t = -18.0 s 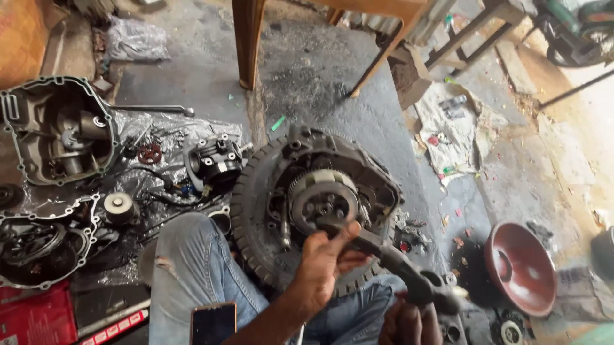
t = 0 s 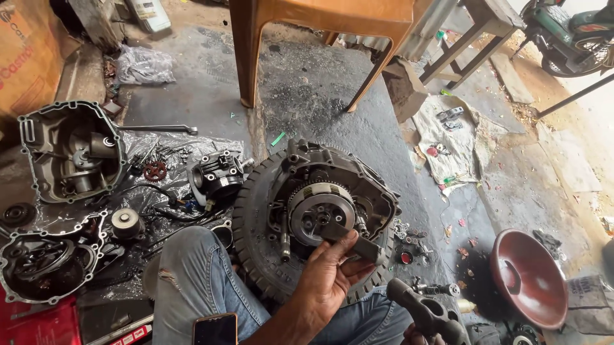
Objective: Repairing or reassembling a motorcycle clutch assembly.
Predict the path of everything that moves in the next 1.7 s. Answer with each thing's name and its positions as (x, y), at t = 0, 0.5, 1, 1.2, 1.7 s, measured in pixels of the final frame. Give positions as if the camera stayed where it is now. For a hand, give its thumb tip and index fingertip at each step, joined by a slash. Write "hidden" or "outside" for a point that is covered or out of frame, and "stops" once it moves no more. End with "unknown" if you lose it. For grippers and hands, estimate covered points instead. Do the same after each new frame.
dark flat metal bar tool: (349, 241) (350, 237) (349, 265) (339, 254) hidden
ball-peen hammer: hidden hidden (424, 310) (420, 316) (409, 318)
left hand: (350, 235)/(354, 238) (345, 229)/(347, 234) (349, 257)/(346, 256) (355, 273)/(345, 266) (312, 213)/(330, 206)

